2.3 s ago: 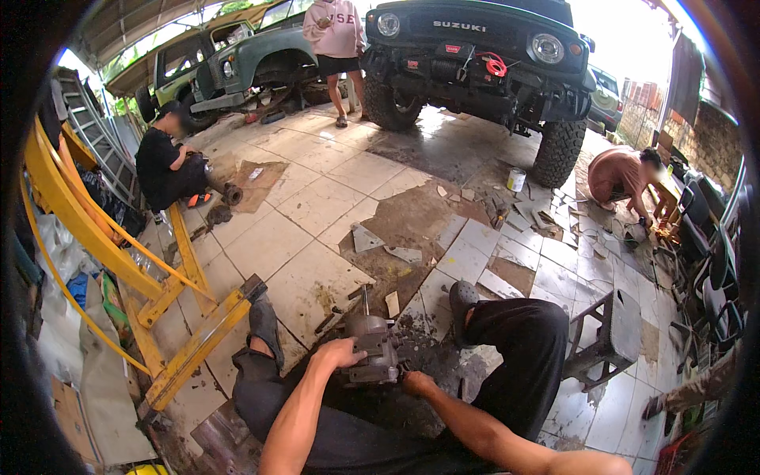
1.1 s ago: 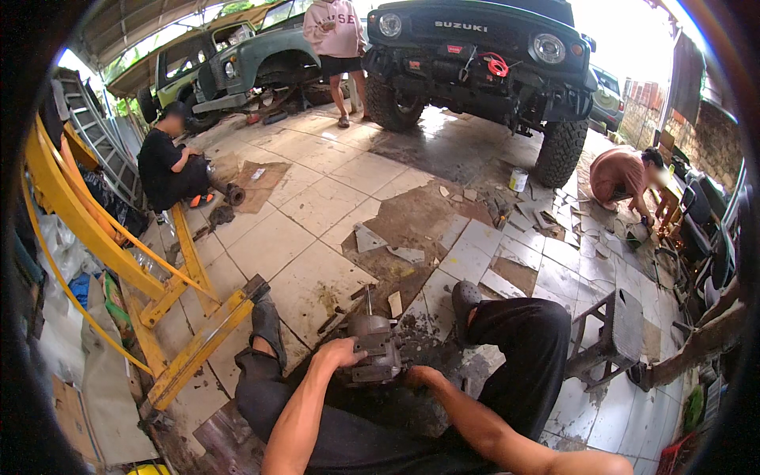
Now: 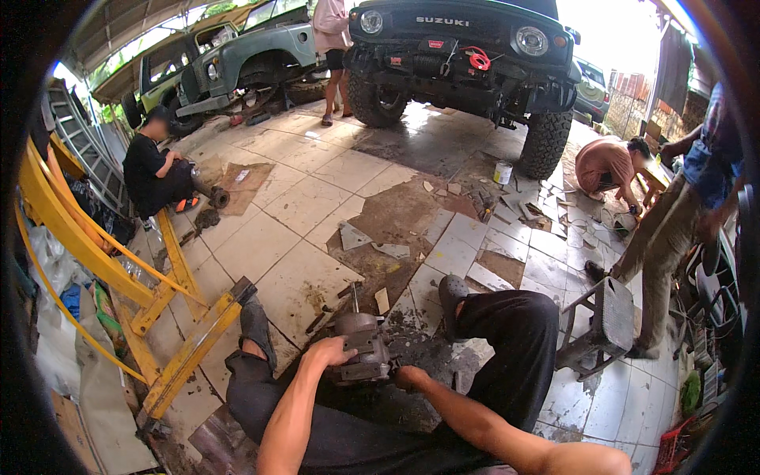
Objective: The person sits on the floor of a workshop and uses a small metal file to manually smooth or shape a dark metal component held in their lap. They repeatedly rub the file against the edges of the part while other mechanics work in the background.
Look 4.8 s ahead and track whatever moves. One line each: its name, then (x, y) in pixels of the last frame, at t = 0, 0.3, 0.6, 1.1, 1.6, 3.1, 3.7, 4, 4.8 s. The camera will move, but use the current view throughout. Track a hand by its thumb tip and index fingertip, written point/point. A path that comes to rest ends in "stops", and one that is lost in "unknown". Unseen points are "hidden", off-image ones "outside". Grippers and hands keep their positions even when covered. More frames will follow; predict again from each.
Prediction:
left hand: (358, 353)/(346, 338) (359, 351)/(347, 335) (365, 359)/(353, 339) (366, 348)/(350, 335) (344, 367)/(327, 357) (363, 351)/(351, 342) (362, 353)/(351, 342) (359, 356)/(348, 344) (353, 360)/(342, 348)

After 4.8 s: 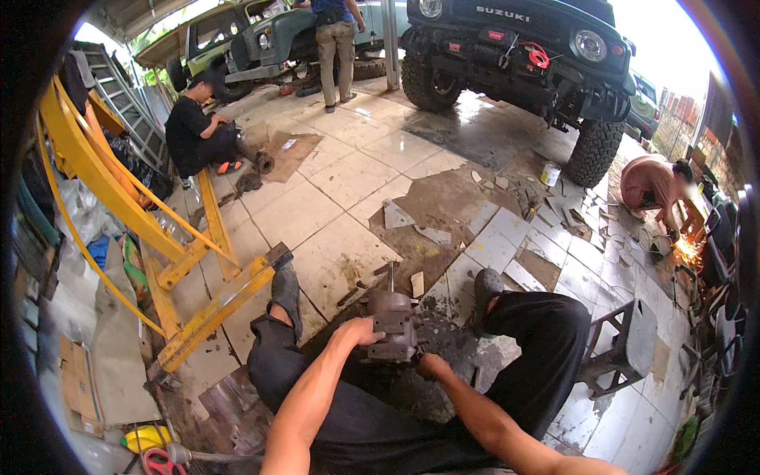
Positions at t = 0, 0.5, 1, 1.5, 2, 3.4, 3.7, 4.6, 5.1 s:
dark metal gearbox housing with shaft: (392, 328) (395, 327) (405, 322) (402, 324) (395, 326) (407, 322) (402, 323) (396, 324) (404, 323)
left hand: (384, 337)/(375, 324) (386, 336)/(377, 321) (396, 332)/(385, 320) (394, 334)/(382, 320) (386, 336)/(374, 329) (398, 330)/(390, 318) (393, 333)/(384, 320) (385, 333)/(378, 320) (396, 332)/(389, 318)

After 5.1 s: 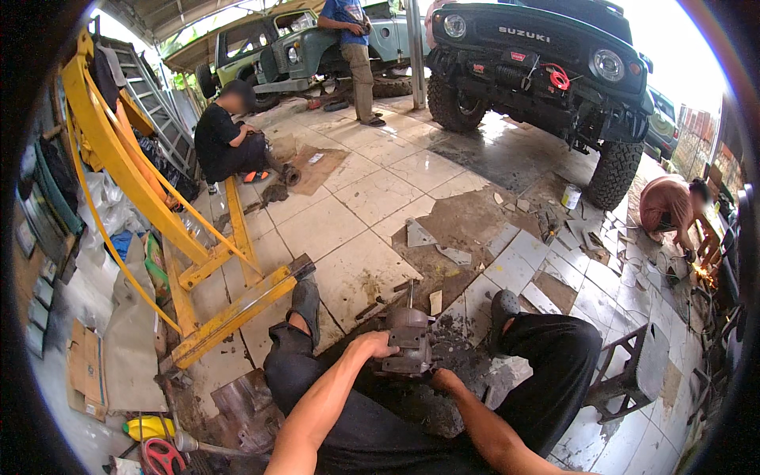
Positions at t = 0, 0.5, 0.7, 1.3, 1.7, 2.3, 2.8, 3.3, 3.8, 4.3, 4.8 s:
dark metal gearbox housing with shaft: (407, 342) (387, 350) (397, 346) (382, 352) (393, 348) (405, 342) stops
left hand: (399, 351)/(393, 337) (376, 359)/(368, 347) (388, 355)/(380, 343) (373, 360)/(366, 348) (386, 343)/(376, 336) (394, 353)/(381, 348) (387, 357)/(373, 352) (395, 356)/(381, 350) (394, 359)/(380, 351) (394, 360)/(375, 356) (410, 324)/(396, 326)
right hand: (426, 380)/(430, 379) (408, 383)/(409, 384) (415, 381)/(419, 379) (406, 387)/(407, 386) (412, 387)/(415, 385) (428, 389)/(430, 385) (420, 387)/(423, 383) (431, 386)/(433, 387) (431, 385)/(433, 366) (426, 395)/(429, 368) (434, 345)/(429, 349)

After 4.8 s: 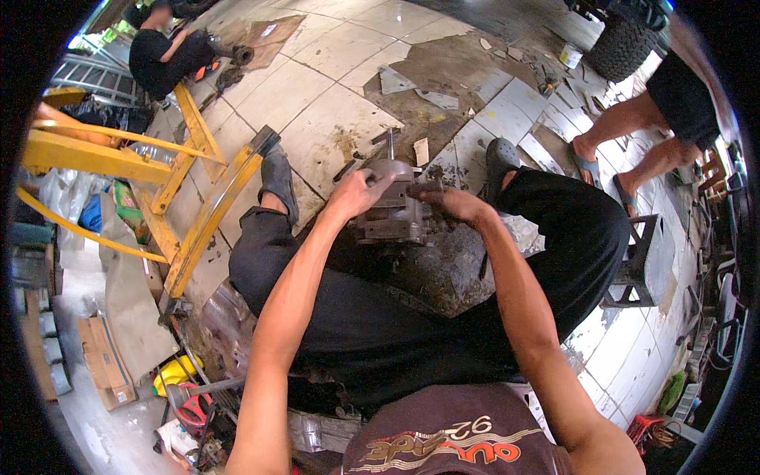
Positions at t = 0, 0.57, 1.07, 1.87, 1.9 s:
dark metal gearbox housing with shaft: (391, 203) (393, 201) (391, 198) (400, 185) (401, 184)
left hand: (394, 178)/(380, 182) (347, 183)/(336, 188) (366, 210)/(364, 220) (422, 205)/(406, 208) (429, 204)/(409, 207)
right hand: (426, 203)/(421, 207) (410, 202)/(419, 203) (401, 232)/(410, 231) (439, 202)/(447, 203) (438, 202)/(446, 204)

